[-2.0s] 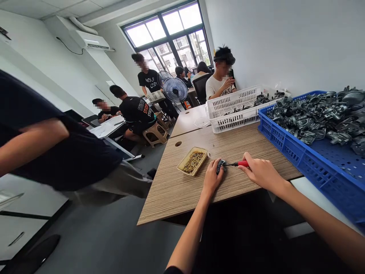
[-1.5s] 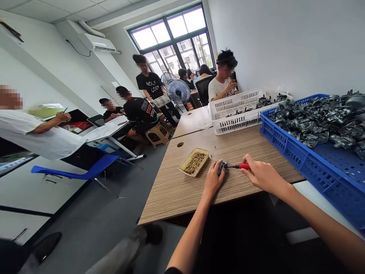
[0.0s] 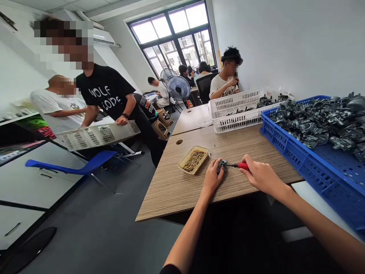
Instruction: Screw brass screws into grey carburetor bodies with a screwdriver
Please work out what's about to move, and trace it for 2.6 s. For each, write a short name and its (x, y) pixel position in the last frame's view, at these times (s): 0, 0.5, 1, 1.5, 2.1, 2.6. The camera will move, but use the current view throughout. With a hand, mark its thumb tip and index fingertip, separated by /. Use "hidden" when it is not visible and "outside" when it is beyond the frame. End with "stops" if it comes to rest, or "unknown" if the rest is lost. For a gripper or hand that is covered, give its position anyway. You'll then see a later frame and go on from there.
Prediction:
red-handled screwdriver: (238, 165) (239, 164) (239, 164) (240, 163) (244, 158) (243, 159)
grey carburetor body: (222, 166) (222, 166) (221, 166) (221, 166) (220, 165) (210, 167)
left hand: (222, 167)/(223, 158) (222, 167)/(222, 158) (222, 167)/(223, 158) (223, 167)/(223, 158) (222, 166)/(220, 156) (199, 163)/(203, 160)
right hand: (242, 168)/(244, 166) (241, 167)/(245, 165) (241, 166)/(246, 164) (243, 165)/(246, 163) (245, 160)/(248, 154) (211, 172)/(209, 161)

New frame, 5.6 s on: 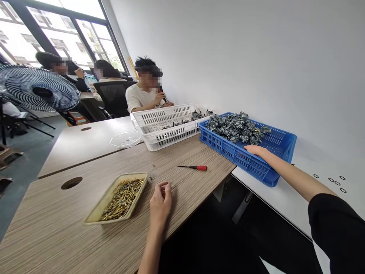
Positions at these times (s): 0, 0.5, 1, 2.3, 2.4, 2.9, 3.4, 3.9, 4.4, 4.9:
grey carburetor body: hidden hidden (221, 140) (174, 182) stops
left hand: (169, 184)/(169, 184) (169, 183)/(169, 183) (166, 182)/(167, 183) (178, 187)/(172, 179) (178, 187)/(171, 178) (180, 186)/(169, 178) (153, 182)/(149, 178) (111, 211)/(117, 206) (126, 186)/(129, 185) (127, 190)/(133, 186)
right hand: (242, 156)/(245, 153) (243, 152)/(245, 146) (215, 150)/(217, 127) (169, 176)/(167, 172) (168, 174)/(165, 172) (187, 164)/(191, 161) (199, 166)/(201, 163) stops

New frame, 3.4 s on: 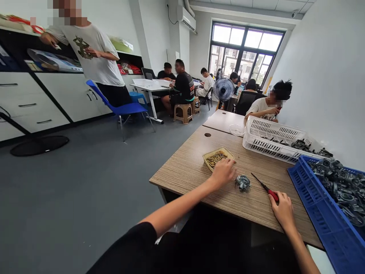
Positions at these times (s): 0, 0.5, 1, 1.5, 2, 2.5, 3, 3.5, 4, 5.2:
left hand: (236, 169)/(235, 164) (210, 162)/(212, 163) (222, 157)/(222, 158) (220, 159)/(222, 160) (222, 160)/(223, 161) (222, 160)/(223, 161) (222, 159)/(221, 160) (223, 158)/(221, 161) (224, 157)/(224, 158) (246, 178)/(247, 179)

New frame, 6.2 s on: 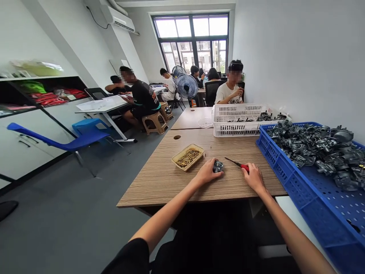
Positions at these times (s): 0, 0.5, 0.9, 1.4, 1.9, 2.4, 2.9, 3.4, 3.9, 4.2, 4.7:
red-handled screwdriver: (240, 164) (246, 157) (244, 163) (242, 164) (241, 165) (243, 164) (243, 163) (241, 165) (239, 166) (239, 168) (236, 170)
grey carburetor body: (218, 167) (224, 165) stops
left hand: (222, 172)/(220, 162) (229, 167)/(224, 158) (228, 168)/(225, 160) stops
right hand: (243, 168)/(243, 168) (250, 159)/(249, 157) (248, 163)/(247, 163) (245, 163)/(246, 165) (243, 162)/(248, 168) (244, 161)/(247, 165) (245, 160)/(248, 165) (242, 164)/(247, 168) (239, 168)/(244, 170) (239, 170)/(243, 171) (237, 175)/(240, 176)

